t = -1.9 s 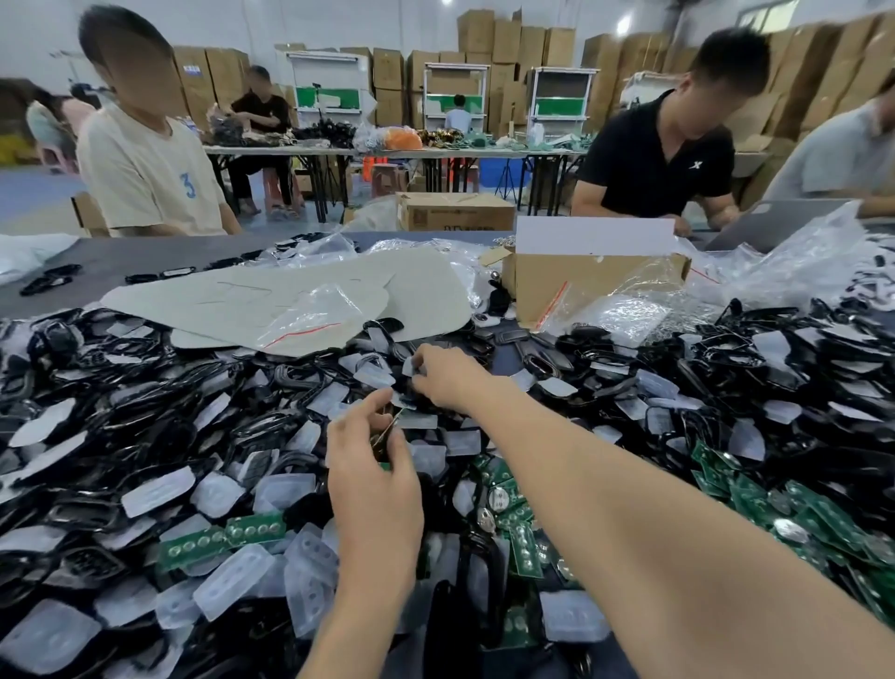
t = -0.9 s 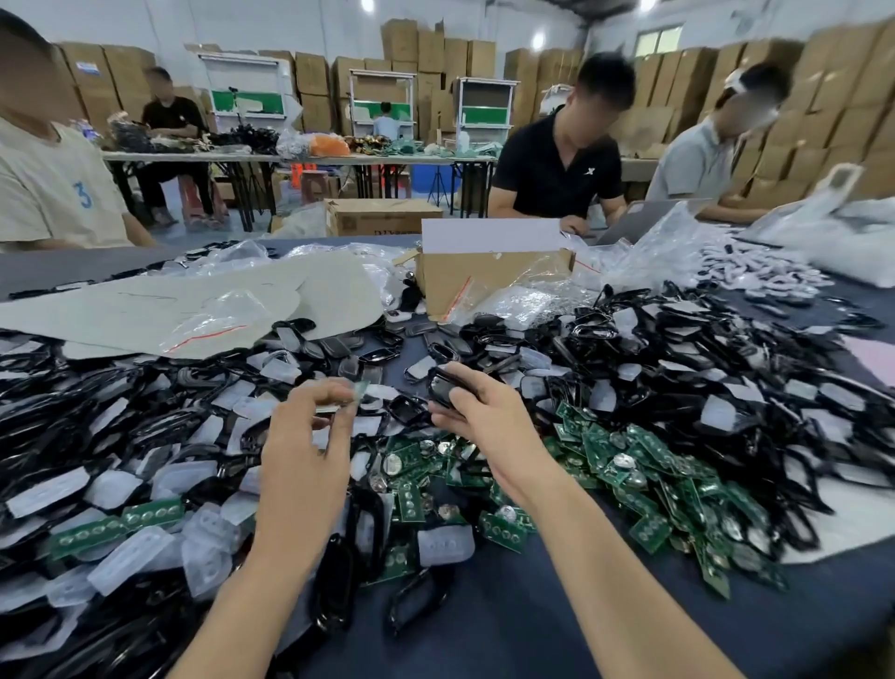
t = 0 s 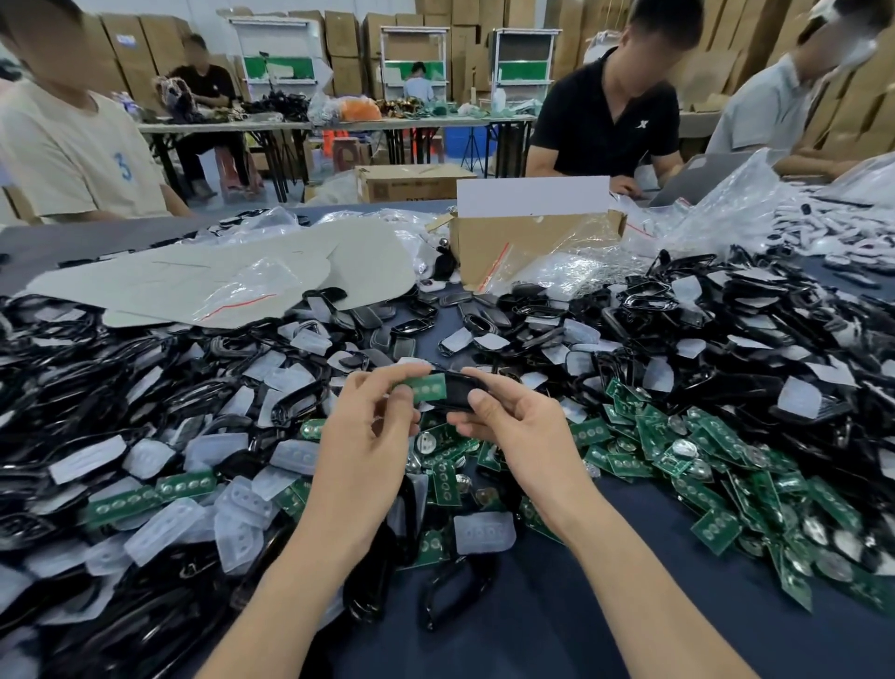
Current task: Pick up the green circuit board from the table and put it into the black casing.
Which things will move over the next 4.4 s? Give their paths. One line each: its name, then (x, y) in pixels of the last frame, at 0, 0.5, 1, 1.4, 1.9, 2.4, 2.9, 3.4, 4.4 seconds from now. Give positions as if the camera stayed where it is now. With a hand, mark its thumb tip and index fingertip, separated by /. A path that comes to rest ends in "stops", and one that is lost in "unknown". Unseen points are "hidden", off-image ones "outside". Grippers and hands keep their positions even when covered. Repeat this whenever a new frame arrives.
green circuit board: (424, 388) (436, 398) (433, 400) (432, 398) (449, 412) (561, 361) (454, 367) outside outside
black casing shell: (459, 392) (446, 388) (440, 391) (436, 394) (443, 411) (561, 369) (453, 368) outside outside
left hand: (405, 387)/(432, 367) (416, 394)/(420, 382) (414, 392)/(415, 381) (420, 389)/(399, 381) (438, 411)/(448, 391) (446, 329)/(454, 339) (234, 308)/(241, 312) outside outside
right hand: (470, 394)/(461, 371) (461, 399)/(446, 372) (450, 403)/(437, 375) (449, 404)/(433, 380) (425, 422)/(432, 404) (550, 358)/(558, 357) (443, 368)/(452, 351) outside outside

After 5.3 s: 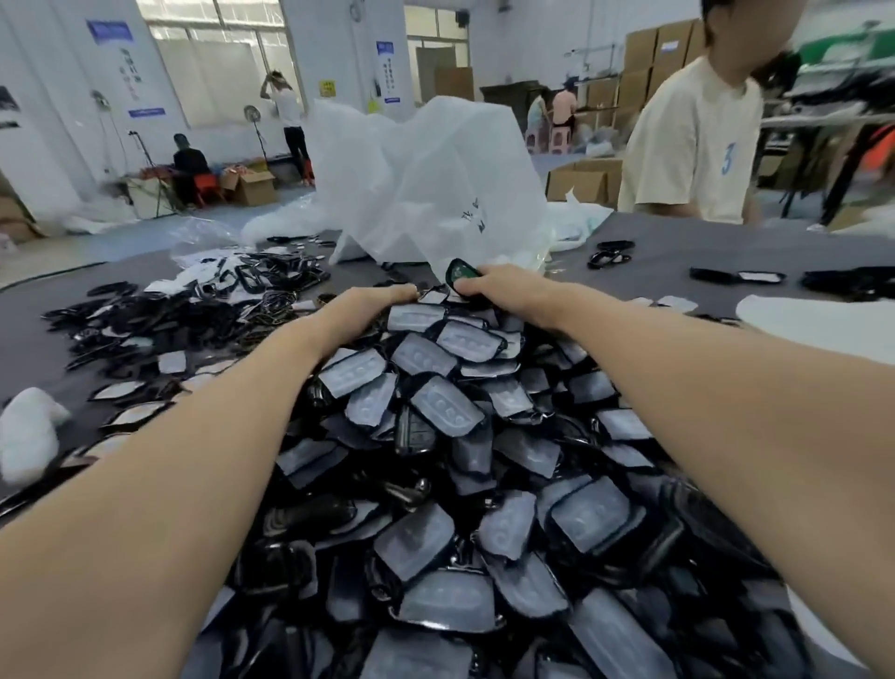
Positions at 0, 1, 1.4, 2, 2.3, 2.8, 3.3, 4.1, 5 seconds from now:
green circuit board: (463, 273) (799, 328) outside hidden hidden hidden hidden hidden hidden
black casing shell: (463, 276) (798, 335) outside hidden hidden hidden hidden hidden hidden
left hand: (421, 293)/(422, 315) (546, 369)/(504, 398) (556, 470)/(524, 430) outside unknown
right hand: (454, 283)/(462, 297) (767, 341)/(777, 376) outside unknown

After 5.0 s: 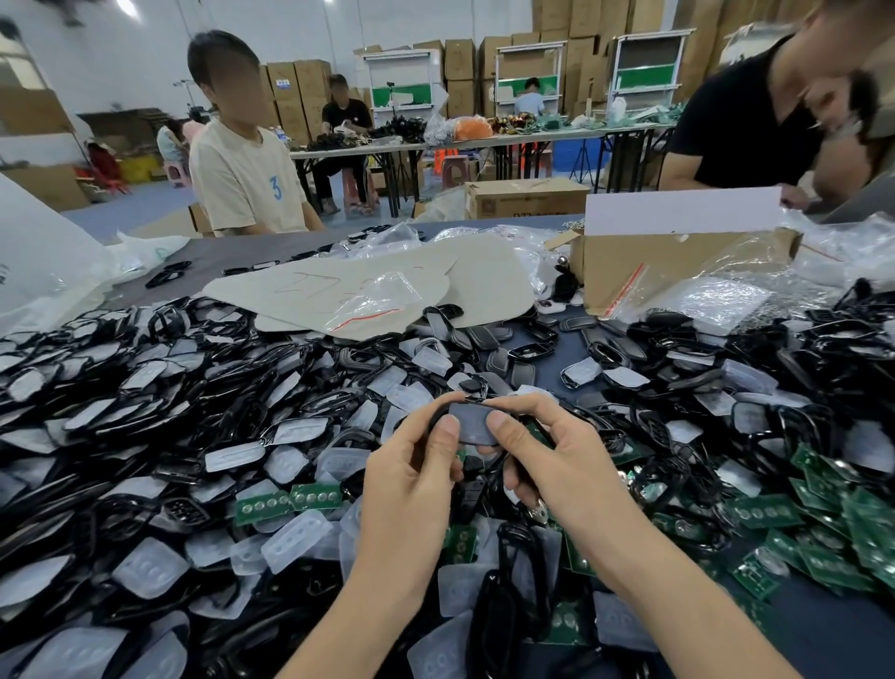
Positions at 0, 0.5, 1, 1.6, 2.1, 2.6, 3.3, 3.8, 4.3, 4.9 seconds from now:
green circuit board: hidden hidden (510, 413) (503, 432) (500, 439) (501, 438) hidden hidden hidden hidden
black casing shell: (536, 437) (513, 482) (517, 431) (513, 429) (511, 434) (511, 436) (508, 421) (492, 436) (490, 430) (486, 431)
black casing cover with rubber pad: (475, 423) (449, 409) (422, 394) (457, 403) (472, 410) (482, 413) (504, 414) (489, 431) (487, 424) (483, 425)
left hand: (453, 419)/(469, 399) (461, 411)/(475, 428) (426, 406)/(450, 418) (440, 416)/(453, 359) (450, 417)/(450, 396) (461, 427)/(457, 413) (484, 444)/(495, 417) (484, 436)/(487, 401) (490, 440)/(490, 410) (482, 436)/(479, 409)
right hand: (493, 411)/(485, 410) (479, 417)/(460, 400) (501, 416)/(497, 395) (479, 425)/(475, 398) (476, 437)/(492, 459) (471, 437)/(485, 465) (488, 410)/(467, 423) (494, 390)/(465, 415) (515, 396)/(482, 401) (515, 393)/(469, 413)

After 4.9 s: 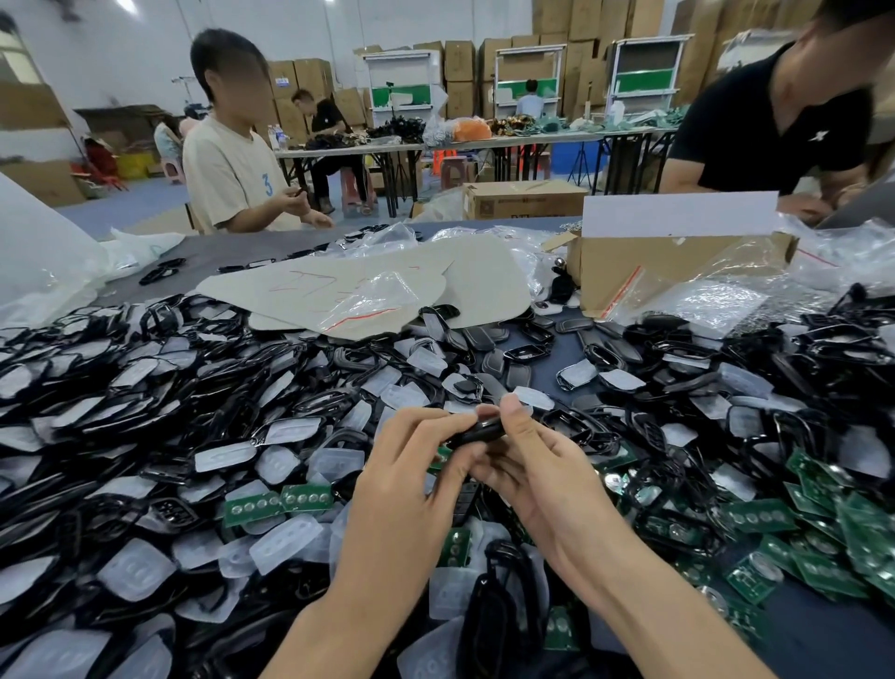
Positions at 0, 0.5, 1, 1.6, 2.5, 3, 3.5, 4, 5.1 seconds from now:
black casing shell: (480, 434) (471, 436) (480, 427) (484, 430) (473, 427) (470, 434) (478, 435) (471, 432) (499, 426)
black casing cover with rubber pad: (477, 428) (470, 430) (479, 422) (484, 425) (473, 423) (470, 430) (478, 431) (471, 425) (499, 419)
left hand: (476, 439)/(472, 412) (461, 435)/(473, 431) (465, 421)/(475, 423) (452, 419)/(471, 426) (462, 431)/(463, 415) (458, 429)/(467, 419) (452, 420)/(462, 417) (446, 419)/(467, 411) (493, 446)/(496, 422)
right hand: (510, 396)/(463, 415) (501, 397)/(458, 410) (501, 407)/(485, 393) (478, 440)/(469, 395) (498, 419)/(473, 402) (498, 428)/(475, 416) (479, 433)/(468, 407) (483, 442)/(472, 391) (524, 412)/(494, 398)

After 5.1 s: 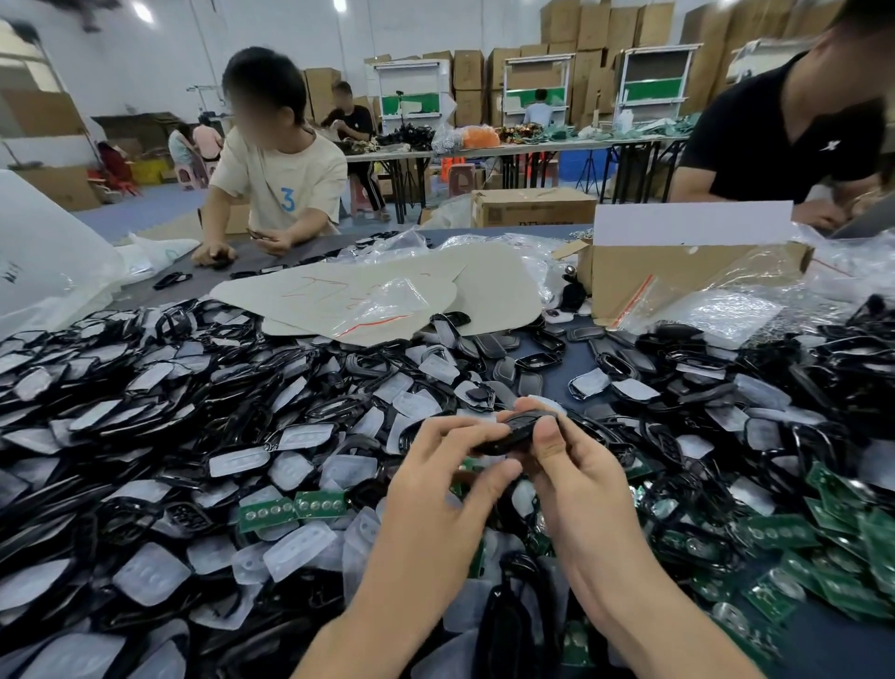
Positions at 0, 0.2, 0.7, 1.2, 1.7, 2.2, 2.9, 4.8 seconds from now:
black casing shell: (515, 435) (501, 445) (491, 444) (495, 444) (501, 441) (489, 439) (483, 427) hidden
black casing cover with rubber pad: (515, 428) (501, 439) (491, 439) (495, 440) (501, 435) (489, 434) (480, 424) hidden
left hand: (509, 455)/(512, 432) (498, 451)/(500, 427) (462, 444)/(489, 427) (468, 448)/(492, 427) (483, 448)/(491, 421) (468, 453)/(491, 417) (480, 441)/(500, 402) unknown
right hand: (540, 421)/(509, 407) (527, 427)/(497, 416) (497, 442)/(488, 430) (499, 439)/(493, 435) (497, 443)/(502, 426) (498, 443)/(501, 419) (486, 450)/(493, 442) unknown

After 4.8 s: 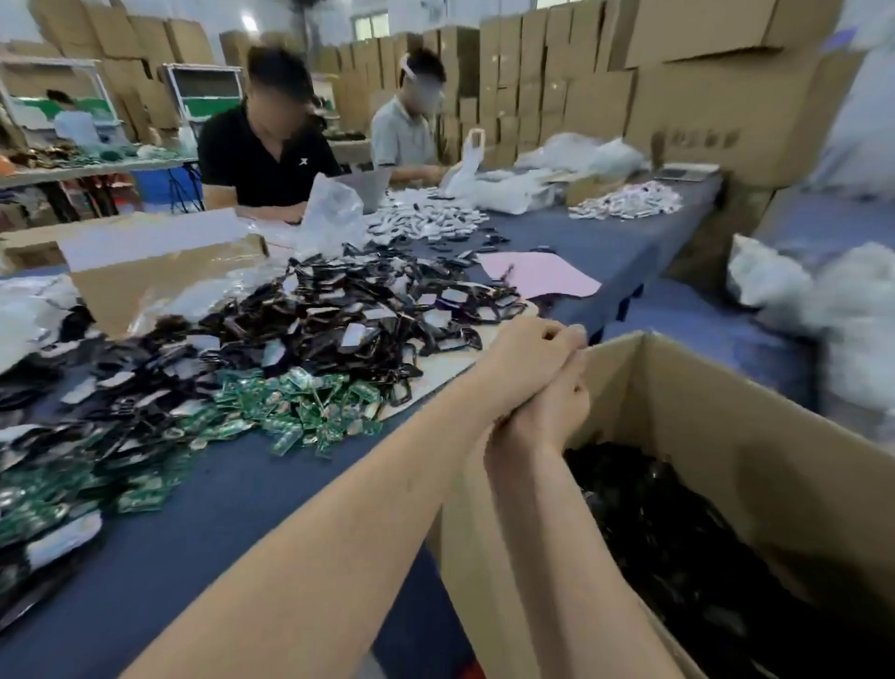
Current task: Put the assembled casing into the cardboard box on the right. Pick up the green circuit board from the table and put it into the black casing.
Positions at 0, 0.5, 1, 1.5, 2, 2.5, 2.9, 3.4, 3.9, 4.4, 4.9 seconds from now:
black casing shell: hidden hidden hidden hidden hidden hidden hidden hidden outside (31, 431) outside
left hand: (573, 331)/(572, 362) (141, 470)/(160, 458) (38, 492)/(28, 474) outside outside outside outside outside outside outside outside

